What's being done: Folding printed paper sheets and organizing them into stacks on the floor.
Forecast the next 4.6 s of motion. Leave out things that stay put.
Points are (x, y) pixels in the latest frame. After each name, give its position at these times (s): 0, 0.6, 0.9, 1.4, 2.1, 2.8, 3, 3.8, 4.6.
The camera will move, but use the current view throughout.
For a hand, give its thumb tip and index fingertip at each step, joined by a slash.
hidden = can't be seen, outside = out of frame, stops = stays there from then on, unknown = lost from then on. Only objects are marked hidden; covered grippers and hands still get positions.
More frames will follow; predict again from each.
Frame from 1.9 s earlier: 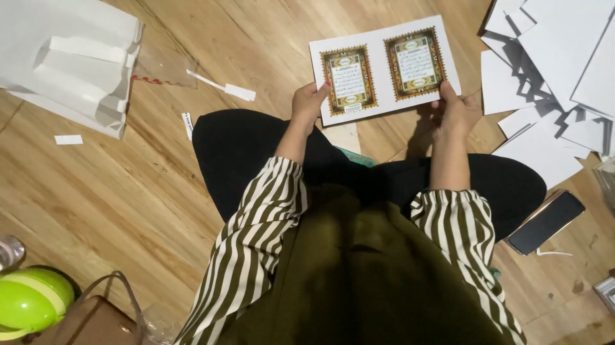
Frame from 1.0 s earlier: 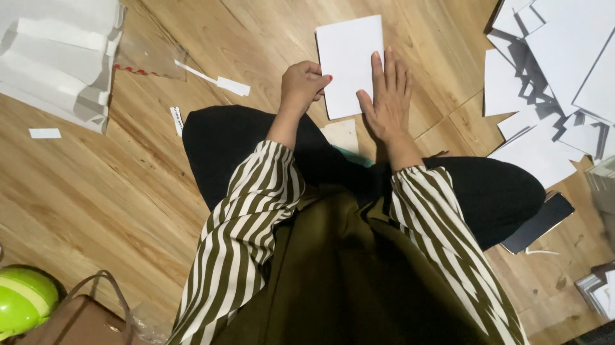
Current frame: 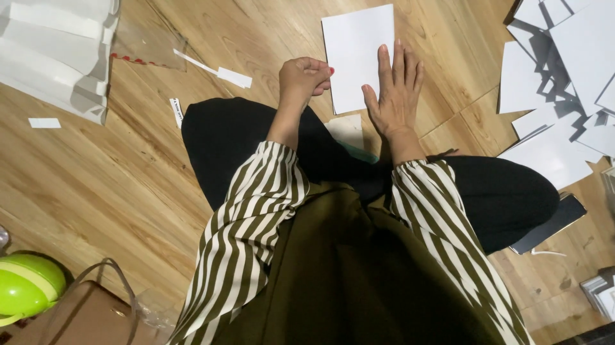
bundle of folded printed sheets: (359, 58) (358, 58) (359, 59) (358, 59) (359, 56) (347, 53) (348, 53) (352, 56) (359, 67)
left hand: (333, 68)/(329, 70) (333, 67)/(328, 70) (333, 67)/(328, 69) (331, 69)/(328, 70) (326, 68)/(326, 68) (341, 84)/(368, 47) (345, 82)/(372, 47) (348, 82)/(374, 49) outside
right hand: (365, 83)/(383, 48) (362, 85)/(381, 48) (363, 85)/(382, 48) (363, 86)/(381, 48) (361, 84)/(381, 46) (375, 97)/(384, 99) (380, 83)/(391, 85) (395, 90)/(402, 87) (368, 125)/(376, 125)

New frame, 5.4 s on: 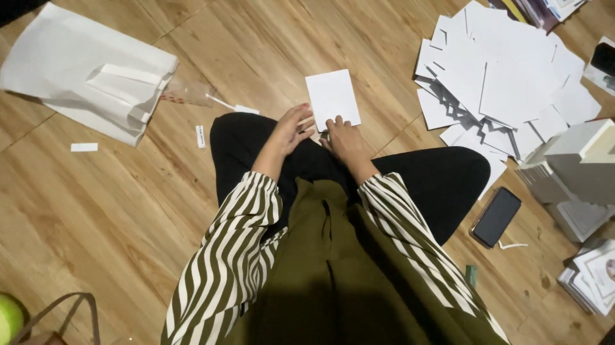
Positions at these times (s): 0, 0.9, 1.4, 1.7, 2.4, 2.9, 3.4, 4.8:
bundle of folded printed sheets: (332, 99) (349, 105) (341, 102) (332, 108) (331, 111) (346, 106) (345, 104) hidden
folded printed sheet: hidden hidden (494, 110) (488, 115) (328, 106) (327, 93) (326, 94) (346, 101)
left hand: (307, 106)/(306, 104) (327, 118)/(323, 120) (326, 115)/(323, 110) (319, 116)/(319, 114) (315, 109)/(317, 111) (330, 108)/(323, 99) (331, 106)/(323, 98) (308, 98)/(311, 96)
right hand: (323, 142)/(330, 126) (410, 94)/(403, 101) (473, 141)/(488, 129) (479, 144)/(497, 136) (339, 143)/(344, 136) (325, 129)/(333, 104) (329, 124)/(333, 109) (372, 104)/(381, 97)

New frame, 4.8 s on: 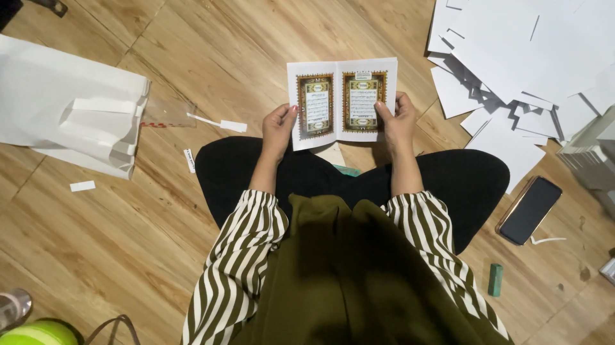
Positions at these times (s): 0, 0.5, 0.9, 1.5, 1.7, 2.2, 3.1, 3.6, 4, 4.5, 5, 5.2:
bundle of folded printed sheets: hidden (332, 107) (302, 105) (307, 106) (302, 116) (319, 117) (334, 121) (330, 114) (332, 103) (327, 103) (326, 103) (329, 107)
folded printed sheet: (342, 103) (340, 103) (342, 95) (353, 95) (353, 103) (378, 117) (333, 121) hidden hidden hidden hidden hidden
left hand: (297, 107)/(300, 104) (302, 112)/(301, 111) (307, 116)/(302, 118) (302, 113)/(296, 115) (297, 113)/(291, 107) (302, 111)/(305, 106) (309, 126)/(304, 121) (306, 120)/(302, 115) (297, 117)/(292, 107) (291, 117)/(288, 103) (290, 114)/(287, 103) (292, 112)/(289, 108)
right hand: (374, 102)/(384, 93) (361, 141)/(357, 148) (347, 133)/(340, 141) (354, 135)/(354, 140) (378, 125)/(379, 124) (404, 82)/(387, 70) (340, 129)/(360, 92) (366, 114)/(377, 109) (365, 117)/(374, 107) (367, 126)/(371, 113) (369, 118)/(374, 109) (371, 113)/(378, 109)

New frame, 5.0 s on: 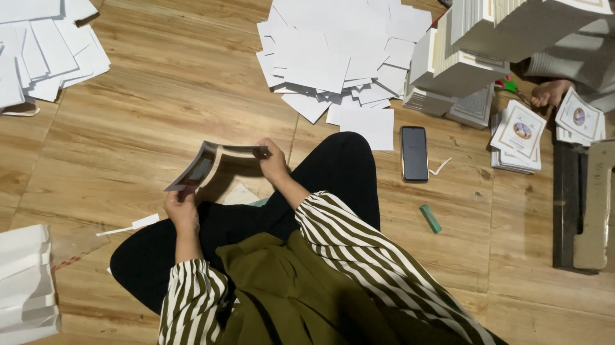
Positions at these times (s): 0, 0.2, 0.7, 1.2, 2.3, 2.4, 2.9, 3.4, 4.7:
bundle of folded printed sheets: (215, 161) (220, 163) (230, 167) stops
folded printed sheet: hidden hidden hidden hidden (311, 63) (313, 62) (303, 73) (242, 163) (226, 150)
left hand: (193, 185)/(185, 178) (194, 183)/(189, 181) (77, 271)/(127, 237) (98, 235)/(151, 218) (256, 195)/(248, 161) (259, 194)/(247, 158) (270, 169)/(247, 145) (242, 175)/(240, 170) (182, 185)/(181, 186)
right hand: (256, 154)/(254, 146) (253, 150)/(257, 144) (357, 114)/(320, 126) (366, 100)/(334, 119) (318, 80)/(333, 50) (324, 85)/(337, 48) (326, 74)/(329, 71) (245, 191)/(248, 170) (269, 136)/(270, 132)

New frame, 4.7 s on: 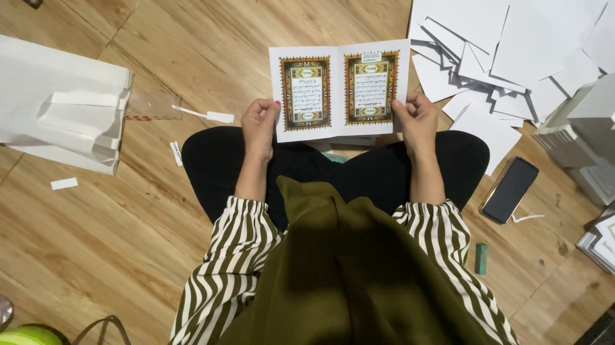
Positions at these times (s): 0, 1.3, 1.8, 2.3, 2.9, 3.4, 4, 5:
bundle of folded printed sheets: (346, 142) (346, 142) (328, 113) (336, 108) (319, 98) (314, 98) stops
folded printed sheet: (339, 91) (389, 69) (334, 105) hidden hidden hidden hidden hidden
right hand: (392, 100)/(395, 96) (438, 15)/(452, 19) (366, 111)/(382, 105) (355, 112)/(393, 99) (360, 124)/(362, 110) (363, 126)/(361, 112) (355, 127)/(358, 116) (357, 122)/(361, 113)

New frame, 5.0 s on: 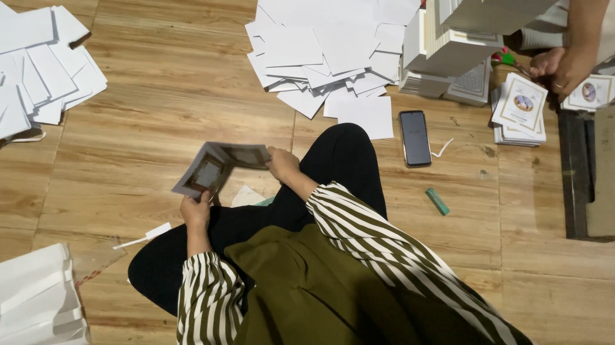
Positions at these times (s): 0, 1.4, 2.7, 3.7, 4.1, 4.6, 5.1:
left hand: (206, 191)/(198, 189) (238, 190)/(240, 174) (224, 185)/(203, 174) (221, 182)/(198, 172) (215, 184)/(205, 176) (216, 184)/(199, 178) (219, 180)/(203, 171)
right hand: (267, 162)/(267, 154) (263, 172)/(244, 161) (477, 138)/(481, 131) unknown

